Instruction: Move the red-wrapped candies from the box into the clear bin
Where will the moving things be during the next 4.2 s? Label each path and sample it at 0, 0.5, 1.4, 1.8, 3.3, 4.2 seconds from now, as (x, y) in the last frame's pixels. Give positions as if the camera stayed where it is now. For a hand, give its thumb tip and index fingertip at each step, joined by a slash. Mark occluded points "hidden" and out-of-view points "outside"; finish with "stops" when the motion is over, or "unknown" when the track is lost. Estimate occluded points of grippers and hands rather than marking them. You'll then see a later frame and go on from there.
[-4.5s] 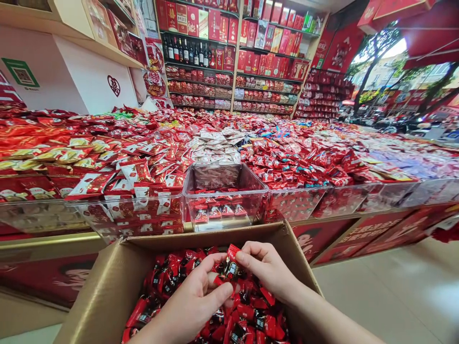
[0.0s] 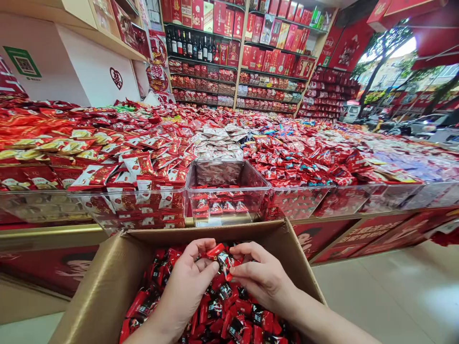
red and black wrapped candy: hidden hidden hidden hidden (222, 269) (228, 259)
left hand: (221, 258)/(213, 241) (223, 258)/(218, 246) (214, 259)/(217, 262) (221, 273)/(223, 273) (225, 291)/(222, 275) (219, 254)/(216, 247)
right hand: (235, 280)/(229, 277) (237, 284)/(226, 282) (215, 196)/(215, 195) (215, 207)/(216, 202) (226, 272)/(221, 251) (236, 243)/(233, 242)

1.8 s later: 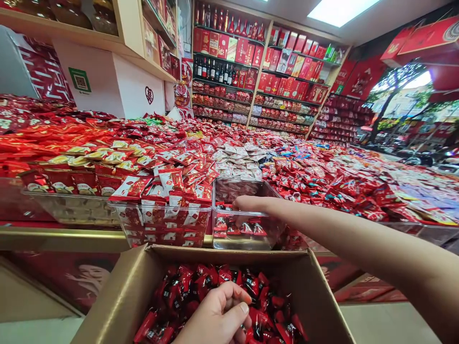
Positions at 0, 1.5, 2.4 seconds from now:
red and black wrapped candy: hidden (249, 300) (257, 290)
left hand: (248, 306)/(249, 305) (250, 328)/(246, 307) (247, 283)/(241, 274)
right hand: (237, 227)/(237, 221) (254, 306)/(247, 279) (266, 273)/(260, 270)

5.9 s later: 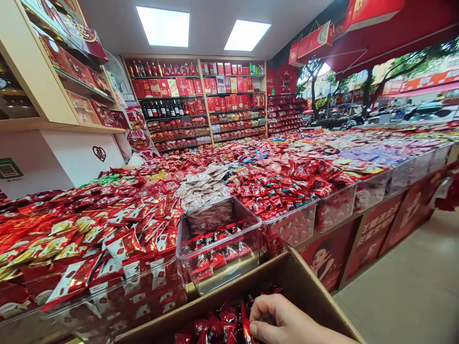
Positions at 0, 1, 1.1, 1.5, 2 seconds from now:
red and black wrapped candy: (247, 330) (250, 316) (250, 319) (247, 341) outside
right hand: (252, 329)/(256, 333) (252, 304)/(258, 310) (254, 305)/(257, 309) (257, 327)/(258, 318) (260, 339)/(262, 335)

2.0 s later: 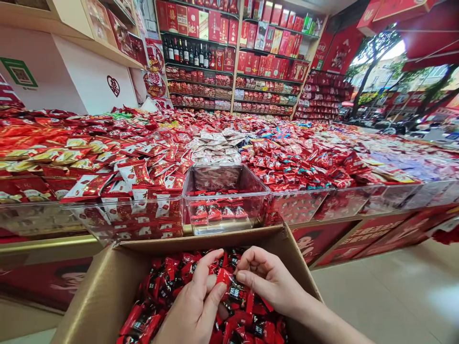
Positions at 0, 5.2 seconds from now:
right hand: (240, 274)/(242, 273) (232, 239)/(231, 237)

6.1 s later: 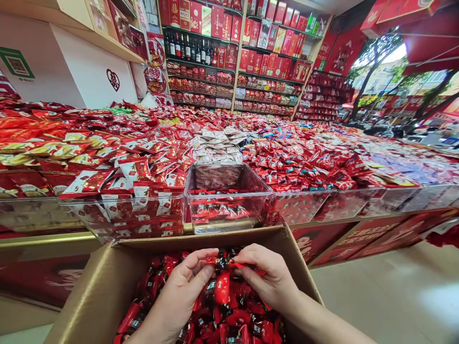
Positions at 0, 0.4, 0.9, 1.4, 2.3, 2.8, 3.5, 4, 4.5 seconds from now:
red and black wrapped candy: (222, 263) (227, 269) (227, 265) (239, 173) hidden hidden hidden (202, 280) (211, 269)
left hand: (215, 264)/(219, 255) (215, 266)/(217, 262) (219, 269)/(215, 259) (217, 271)/(215, 259) (219, 280)/(218, 266) (221, 279)/(220, 269) (204, 258)/(201, 248) (197, 257)/(192, 246) (210, 265)/(203, 278)
right hand: (241, 269)/(233, 264) (248, 275)/(237, 277) (246, 275)/(239, 277) (246, 180)/(244, 181) (231, 210)/(234, 209) (228, 212)/(231, 210) (226, 190)/(222, 191) (207, 285)/(213, 284) (203, 317)/(205, 284)

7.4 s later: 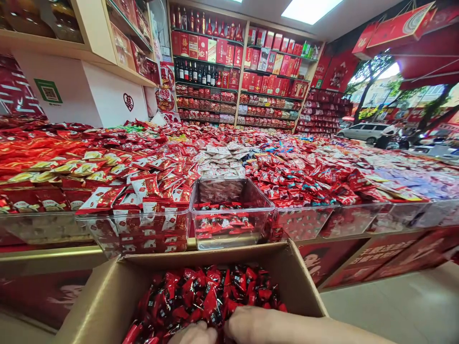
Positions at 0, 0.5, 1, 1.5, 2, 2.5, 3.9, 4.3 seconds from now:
red and black wrapped candy: hidden (224, 290) (218, 287) (226, 286) (224, 287) (233, 223) hidden hidden
right hand: outside (226, 277)/(231, 280) (226, 301)/(219, 291) (228, 290)/(231, 293) (229, 274)/(233, 283) (246, 217)/(241, 213) (212, 235)/(204, 233) (210, 237)/(204, 232)

